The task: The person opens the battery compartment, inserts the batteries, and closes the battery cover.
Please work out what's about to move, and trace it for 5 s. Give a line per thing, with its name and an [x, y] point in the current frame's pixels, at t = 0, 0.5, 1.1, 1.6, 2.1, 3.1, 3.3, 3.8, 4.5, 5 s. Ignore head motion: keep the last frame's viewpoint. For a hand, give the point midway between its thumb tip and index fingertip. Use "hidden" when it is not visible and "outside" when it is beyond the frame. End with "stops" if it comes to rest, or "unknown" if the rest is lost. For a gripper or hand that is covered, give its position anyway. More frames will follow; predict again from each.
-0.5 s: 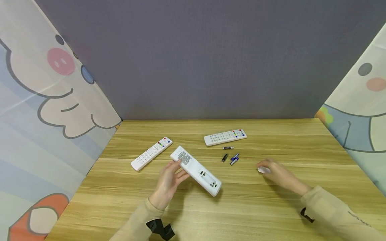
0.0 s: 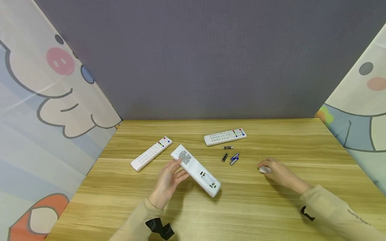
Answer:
blue battery: [234, 161] [234, 161] [234, 161] [234, 161] [234, 161] [236, 162] [236, 163] [237, 164] [234, 164] [230, 169]
right hand: [265, 174] [264, 173] [254, 168] [245, 164] [240, 163] [238, 165] [239, 166] [240, 167] [238, 169] [233, 174]

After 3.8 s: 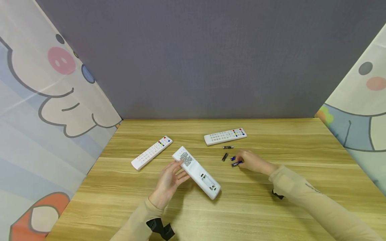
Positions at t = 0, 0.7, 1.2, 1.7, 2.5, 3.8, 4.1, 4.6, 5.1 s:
white remote control: [197, 173] [197, 172] [199, 171] [201, 171] [203, 169] stops
blue battery: [236, 163] [234, 164] [230, 168] [227, 171] [222, 177] [220, 177] stops
right hand: [240, 166] [238, 168] [233, 173] [231, 176] [224, 183] [228, 179] [228, 180] stops

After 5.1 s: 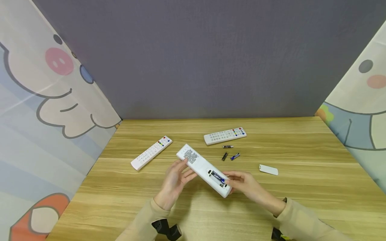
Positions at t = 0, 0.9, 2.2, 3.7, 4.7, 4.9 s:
right hand: [225, 181] [225, 181] [231, 173] [240, 157] [238, 164] [239, 165]

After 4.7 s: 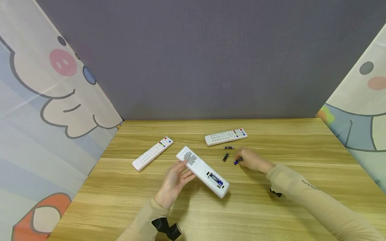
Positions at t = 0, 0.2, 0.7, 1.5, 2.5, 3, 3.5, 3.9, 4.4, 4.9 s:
blue battery: [238, 161] [238, 162] [237, 160] [235, 162] [230, 166] [225, 170] [220, 174] [219, 177] [218, 177] [218, 180]
right hand: [239, 165] [239, 165] [239, 165] [237, 167] [229, 167] [224, 170] [218, 175] [216, 178] [217, 180] [217, 190]

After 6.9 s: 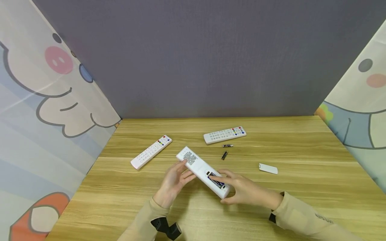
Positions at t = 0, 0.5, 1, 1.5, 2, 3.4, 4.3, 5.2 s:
white battery cover: [268, 169] [268, 169] [268, 169] [268, 169] [268, 169] [265, 167] [264, 167] [256, 167]
right hand: [215, 193] [222, 190] [235, 183] [249, 173] [259, 168] [264, 171] [263, 170] [254, 169]

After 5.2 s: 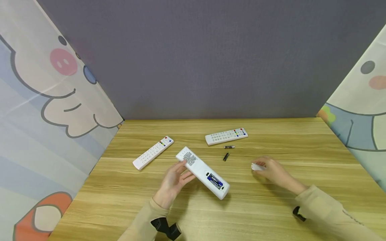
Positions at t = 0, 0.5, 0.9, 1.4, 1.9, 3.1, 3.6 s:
white battery cover: [258, 167] [248, 168] [240, 168] [235, 170] [229, 169] [224, 172] [222, 173]
right hand: [256, 170] [247, 170] [240, 171] [235, 173] [228, 174] [222, 176] [220, 178]

